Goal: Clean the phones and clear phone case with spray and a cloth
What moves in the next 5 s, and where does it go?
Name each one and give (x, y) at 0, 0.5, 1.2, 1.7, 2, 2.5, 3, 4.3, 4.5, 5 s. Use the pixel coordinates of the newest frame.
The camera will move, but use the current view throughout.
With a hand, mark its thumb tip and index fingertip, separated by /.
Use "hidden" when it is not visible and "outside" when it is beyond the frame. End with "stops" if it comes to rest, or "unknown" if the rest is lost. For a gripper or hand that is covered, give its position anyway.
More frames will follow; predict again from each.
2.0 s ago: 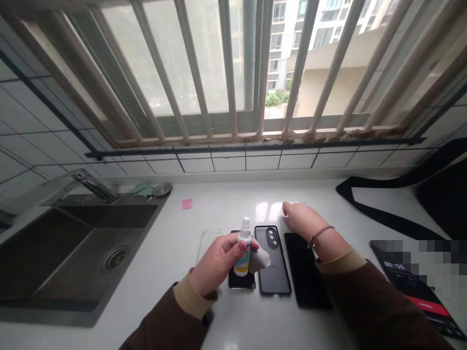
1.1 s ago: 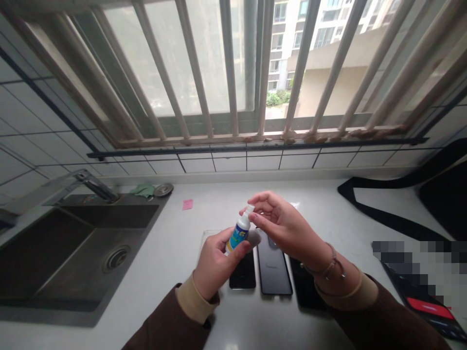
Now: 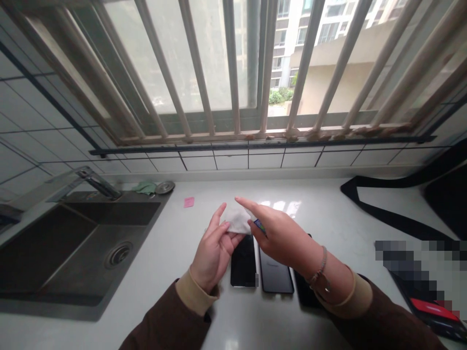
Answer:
small white spray bottle with blue label: (259, 226) (256, 225) (260, 224) (266, 217) (284, 190) (274, 208) (273, 209) (271, 210) stops
grey cleaning cloth: (239, 221) (235, 218) (232, 215) (232, 216) (241, 232) (245, 238) stops
left hand: (231, 220)/(226, 203) (217, 213)/(234, 204) (209, 210)/(229, 202) (209, 209)/(229, 204) (239, 226)/(241, 217) (241, 228)/(245, 220) stops
right hand: (253, 224)/(236, 200) (251, 224)/(238, 205) (256, 220)/(239, 198) (259, 215)/(246, 191) (275, 193)/(280, 190) (269, 214)/(270, 206) (279, 218)/(279, 193) (275, 204)/(271, 200) (271, 205)/(269, 201) (267, 203)/(266, 197)

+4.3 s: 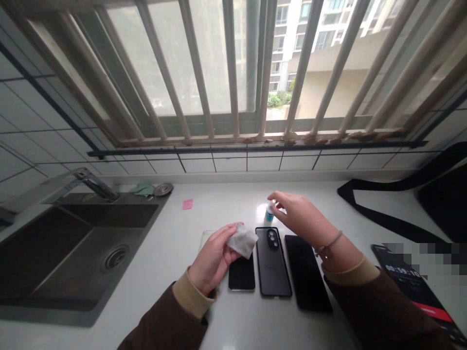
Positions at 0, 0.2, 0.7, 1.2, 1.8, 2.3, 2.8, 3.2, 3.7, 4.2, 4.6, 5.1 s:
small white spray bottle with blue label: (269, 213) (269, 213) (267, 211) (251, 205) stops
grey cleaning cloth: (243, 241) (243, 242) (243, 240) (243, 240) (243, 242) (257, 246) (267, 236) (256, 254) (257, 258) (265, 235) (254, 235) (247, 242)
clear phone case: (206, 238) (206, 238) (206, 238) (206, 238) (206, 238) (206, 238) (211, 259) (225, 240) (239, 269) (258, 265) (256, 269) (247, 253)
left hand: (236, 229)/(243, 224) (237, 229)/(244, 225) (237, 228)/(244, 224) (237, 229)/(244, 225) (240, 233)/(241, 217) (244, 234)/(235, 215) (198, 241)/(200, 246) (224, 223)/(224, 231) (248, 242)/(253, 248) (249, 238)/(274, 250) (248, 236)/(277, 262) (242, 232)/(252, 226)
right hand: (273, 206)/(269, 203) (269, 208)/(267, 203) (266, 206)/(264, 199) (248, 201)/(242, 194) (261, 196)/(256, 192) (260, 233)/(254, 245) (271, 223)/(265, 229) (263, 236)/(257, 248) (262, 238)/(258, 248) (273, 222)/(264, 227) (260, 246)/(246, 234) (249, 262)/(237, 252)

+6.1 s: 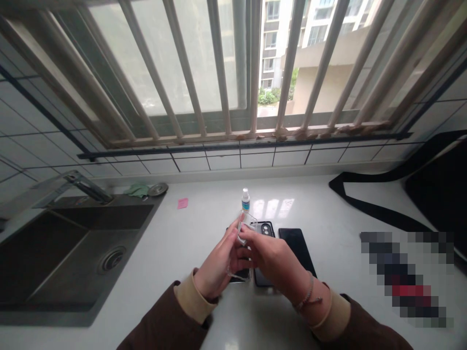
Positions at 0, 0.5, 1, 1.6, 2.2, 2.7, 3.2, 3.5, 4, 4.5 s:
grey cleaning cloth: (243, 235) (246, 243) (244, 233) (243, 250) (248, 232) (236, 255) (248, 244) (272, 215) (256, 226) (250, 232)
clear phone case: (242, 249) (234, 239) (241, 248) (233, 234) (242, 249) (227, 232) (234, 235) (247, 263) (241, 259) (240, 249)
left hand: (239, 228)/(244, 216) (227, 221)/(230, 211) (235, 226)/(238, 214) (223, 219)/(224, 209) (238, 229)/(238, 214) (220, 221)/(217, 209) (229, 223)/(229, 211) (246, 237)/(257, 240) (246, 234)/(247, 242) (232, 225)/(242, 228)
right hand: (247, 249)/(234, 238) (254, 233)/(245, 234) (253, 243)/(239, 234) (250, 244)/(240, 247) (258, 241)/(243, 234) (244, 256)/(233, 262) (255, 230)/(246, 234) (280, 211)/(273, 211) (264, 220)/(258, 223) (256, 232)/(248, 222)

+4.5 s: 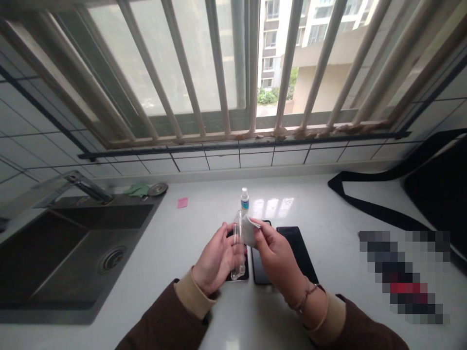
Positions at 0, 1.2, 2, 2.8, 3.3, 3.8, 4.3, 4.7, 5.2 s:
grey cleaning cloth: (249, 230) (236, 239) (250, 234) (228, 248) (234, 237) (222, 255) (240, 230) (216, 269) (235, 233)
clear phone case: (239, 247) (234, 256) (224, 241) (229, 248) (231, 250) (220, 240) (238, 257) (220, 240) (231, 244)
left hand: (231, 223)/(241, 227) (231, 227)/(243, 219) (220, 219)/(232, 212) (226, 223)/(235, 216) (225, 222)/(234, 215) (217, 219)/(224, 211) (233, 227)/(243, 219) (216, 219)/(226, 213) (222, 220)/(231, 212)
right hand: (255, 230)/(247, 221) (247, 250)/(231, 233) (261, 235)/(249, 225) (243, 260)/(224, 250) (249, 250)/(231, 237) (239, 268)/(218, 257) (253, 246)/(237, 229) (231, 283)/(212, 278) (249, 249)/(232, 235)

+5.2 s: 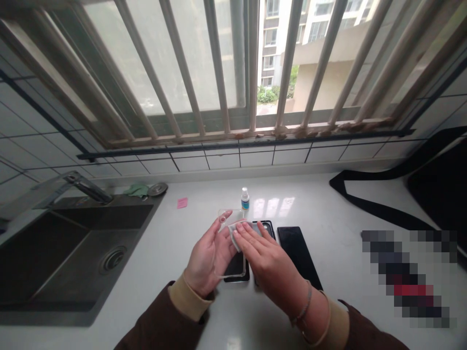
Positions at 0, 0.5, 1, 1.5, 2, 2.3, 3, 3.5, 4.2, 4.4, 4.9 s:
grey cleaning cloth: (235, 234) (244, 227) (251, 223) (251, 229) (248, 228) (233, 246) (232, 251) (232, 264) (247, 229) (248, 226) (242, 228)
clear phone case: (231, 245) (239, 267) (239, 267) (233, 274) (232, 254) (215, 240) (199, 233) (196, 230) (232, 266) stops
left hand: (222, 220)/(231, 212) (238, 233)/(250, 219) (243, 236)/(254, 233) (240, 236)/(251, 240) (225, 222)/(235, 231) (200, 219)/(211, 220) (223, 231)/(194, 209) (211, 219)/(186, 209) (253, 258)/(256, 241) (249, 255)/(254, 237) (253, 256)/(251, 230)
right hand: (249, 250)/(232, 235) (252, 247)/(242, 225) (262, 233)/(249, 220) (259, 228)/(248, 223) (255, 238)/(244, 218) (243, 253)/(230, 235) (237, 245)/(227, 245) (239, 255)/(235, 260) (257, 238)/(246, 223) (258, 237)/(246, 223) (257, 243)/(242, 224)

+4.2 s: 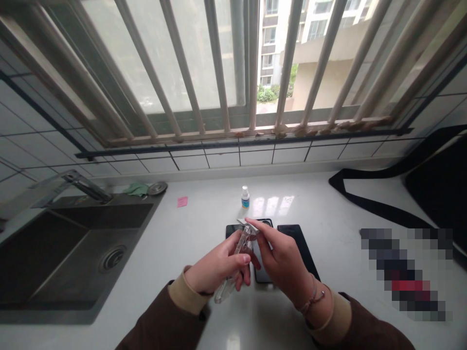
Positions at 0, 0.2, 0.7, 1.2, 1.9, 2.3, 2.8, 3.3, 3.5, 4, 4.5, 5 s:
grey cleaning cloth: (247, 227) (249, 224) (243, 226) (239, 230) (230, 242) (233, 257) (233, 242) (237, 259) (231, 274) (229, 283) (232, 297) (232, 299)
clear phone case: (233, 263) (231, 262) (234, 262) (238, 260) (211, 234) (203, 230) (225, 241) (209, 235) (200, 241) (197, 249) (193, 239) (193, 239)
black smartphone with silver edge: (233, 235) (233, 235) (233, 235) (233, 235) (233, 235) (233, 235) (233, 235) (233, 235) (233, 235) (233, 235) (233, 235) (230, 255)
left hand: (254, 256)/(256, 239) (250, 252)/(254, 235) (254, 253)/(251, 228) (249, 249)/(248, 221) (212, 220)/(210, 212) (188, 215)/(196, 208) (214, 217)/(226, 211) (210, 218)/(213, 215) (205, 223)/(206, 223) (198, 231)/(190, 224) (229, 229)/(233, 223) (235, 227)/(228, 227)
right hand: (258, 236)/(246, 221) (259, 234)/(247, 221) (257, 240)/(242, 222) (250, 248)/(234, 231) (243, 256)/(226, 244) (242, 257)/(228, 255) (247, 253)/(231, 241) (249, 262)/(234, 259) (245, 276)/(230, 275) (242, 284)/(227, 284) (241, 301)/(244, 302) (241, 299)/(244, 301)

